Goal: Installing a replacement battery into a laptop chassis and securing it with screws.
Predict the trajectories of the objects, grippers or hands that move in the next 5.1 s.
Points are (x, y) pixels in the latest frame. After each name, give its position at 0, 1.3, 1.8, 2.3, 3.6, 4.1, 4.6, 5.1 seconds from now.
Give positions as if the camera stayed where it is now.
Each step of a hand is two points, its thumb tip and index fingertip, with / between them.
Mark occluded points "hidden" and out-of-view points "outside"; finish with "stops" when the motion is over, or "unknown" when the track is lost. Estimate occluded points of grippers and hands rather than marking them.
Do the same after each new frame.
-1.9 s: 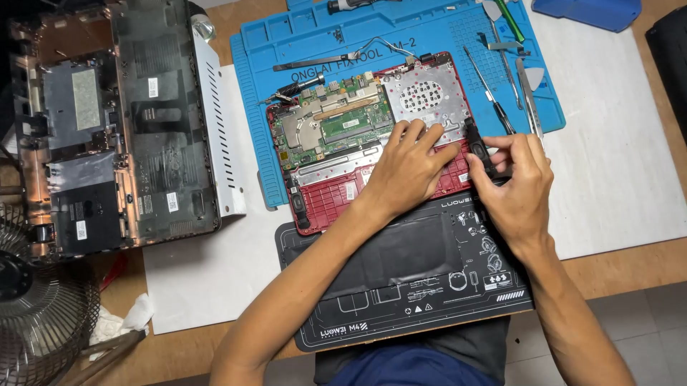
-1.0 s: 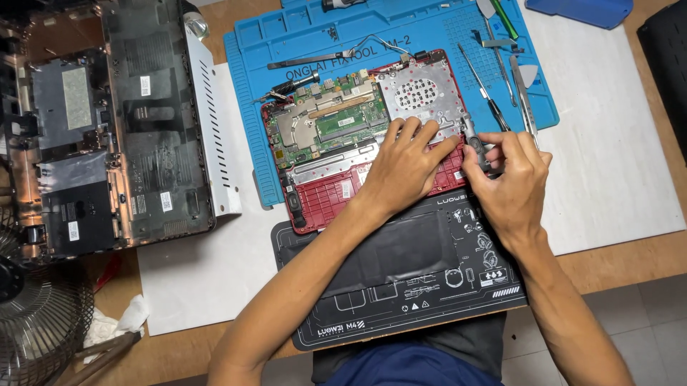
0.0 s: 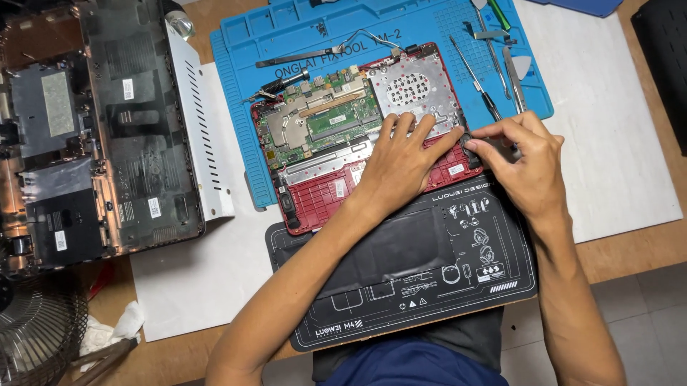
flat black laptop battery: (376, 252) (376, 252) (376, 252) (376, 252) (376, 252) (376, 252) (353, 264) (357, 265)
small black laptop speaker: (470, 152) (463, 140) stops
left hand: (429, 148)/(459, 127) (398, 204)/(446, 176) (431, 220)/(443, 206) (430, 216)/(434, 210) (238, 302)/(233, 281) (253, 293)/(250, 283) (307, 285)/(295, 263) (314, 296)/(304, 271)
right hand: (468, 146)/(475, 135) (467, 141)/(482, 158) (464, 147)/(478, 167) (464, 146)/(466, 152) (217, 329)/(192, 303) (250, 324)/(217, 293) (389, 298)/(369, 230) (397, 294)/(380, 225)

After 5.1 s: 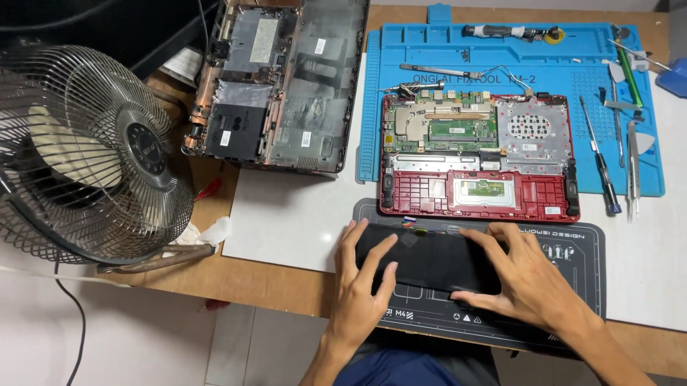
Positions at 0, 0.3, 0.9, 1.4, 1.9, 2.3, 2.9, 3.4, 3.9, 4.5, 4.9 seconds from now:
flat black laptop battery: (429, 258) (436, 259) (536, 161) (498, 158) (498, 167) (491, 174) (482, 180) stops
left hand: (392, 265)/(394, 238) (370, 247)/(366, 217) (433, 144)/(439, 112) (417, 144)/(419, 116) (420, 149)/(423, 136) (415, 149)/(416, 144) (411, 149)/(404, 153) (410, 140)/(402, 153) (407, 144)/(401, 151) (414, 146)/(406, 155) (413, 147)/(406, 156)
right hand: (457, 299)/(465, 230) (464, 296)/(475, 231) (602, 172)/(672, 98) (577, 150)/(596, 130) (578, 151)/(595, 138) (572, 155)/(580, 143) (564, 158)/(566, 150) (570, 157)/(561, 150) (558, 165)/(553, 155) (583, 155)/(579, 150) (667, 149)/(661, 138)

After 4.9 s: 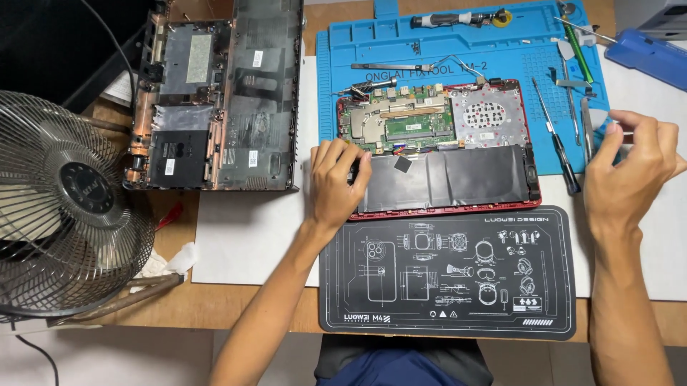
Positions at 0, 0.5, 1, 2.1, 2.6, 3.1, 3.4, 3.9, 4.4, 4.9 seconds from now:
black precision screwdriver with blue cap: (555, 137) (555, 137) (555, 137) hidden (544, 136) (594, 129) (591, 132) (600, 122) (568, 118) (471, 99)
right hand: (617, 128)/(611, 118) (619, 128)/(621, 122) (557, 154)/(562, 131) (538, 160)/(544, 138) (551, 158)/(553, 136) (603, 129)/(647, 124) (602, 135)/(616, 133) (623, 138)/(626, 133) (586, 140)/(586, 131) (489, 117)/(489, 104)

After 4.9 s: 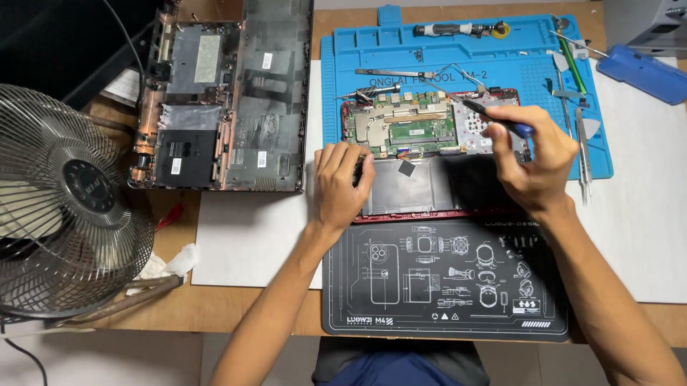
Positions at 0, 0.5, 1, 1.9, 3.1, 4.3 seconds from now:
black precision screwdriver with blue cap: (478, 107) (406, 70) (422, 61) (441, 124) (457, 114) (450, 120)
left hand: (370, 156)/(368, 159) (369, 157)/(366, 160) (368, 156)/(366, 158) (404, 180)/(394, 169) (395, 171)/(390, 169) (395, 176)/(393, 174)
right hand: (496, 124)/(496, 112) (422, 79)/(414, 70) (438, 67)/(433, 56) (453, 103)/(454, 113) (485, 86)/(479, 86) (478, 93)/(468, 92)

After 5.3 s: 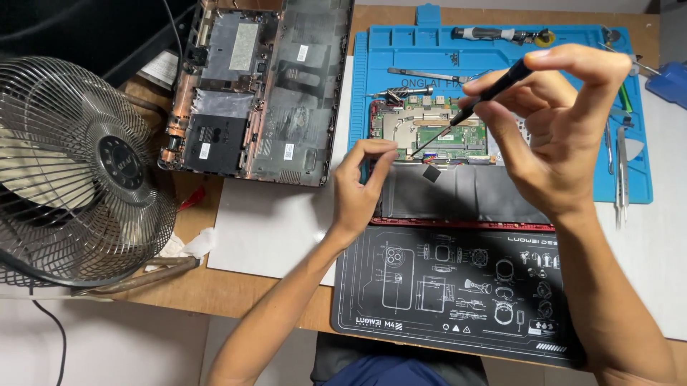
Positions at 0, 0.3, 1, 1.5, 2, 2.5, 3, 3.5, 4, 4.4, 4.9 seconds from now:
black precision screwdriver with blue cap: (466, 113) (446, 126) (424, 138) (403, 140) (406, 139) (409, 142) (397, 142) (410, 141) (402, 137) (399, 141) (404, 132)
left hand: (391, 154)/(393, 151) (384, 149)/(386, 150) (368, 142)/(376, 159) (367, 140)/(375, 159) (369, 138)/(375, 159) (367, 139)/(374, 157) (367, 138)/(374, 156) (366, 139)/(374, 155) (367, 138)/(374, 154) (370, 138)/(373, 150) (378, 141)/(374, 146)
right hand: (482, 101)/(541, 68) (461, 119)/(507, 86) (439, 135)/(475, 109) (409, 149)/(429, 124) (397, 147)/(427, 119) (404, 144)/(432, 125) (403, 142)/(417, 118) (404, 146)/(433, 126) (397, 145)/(417, 123) (405, 143)/(415, 126) (403, 134)/(421, 102)

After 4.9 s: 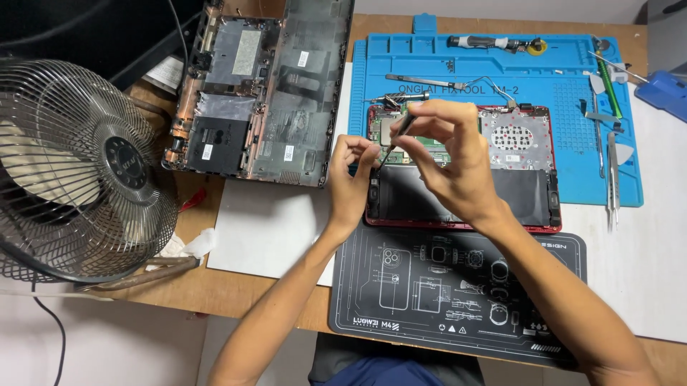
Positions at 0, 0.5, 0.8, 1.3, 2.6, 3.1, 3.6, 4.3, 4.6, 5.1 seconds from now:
black precision screwdriver with blue cap: (399, 133) (449, 102) (448, 104) (446, 107) (432, 131) (434, 139) (440, 145) stops
left hand: (376, 143)/(371, 148) (389, 154)/(385, 156) (389, 155)/(386, 155) (390, 156)/(390, 154) (403, 166)/(397, 164) (405, 166)/(400, 165) (404, 165)/(402, 166) (403, 165)/(401, 161) (407, 166)/(401, 166) (409, 168)/(399, 169)
right hand: (399, 135)/(415, 105) (463, 92)/(526, 58) (463, 93)/(523, 60) (462, 93)/(517, 61) (435, 139)/(470, 104) (443, 139)/(474, 99) (445, 154)/(446, 128) (450, 150)/(456, 120) (451, 149)/(461, 118) (463, 149)/(461, 119)

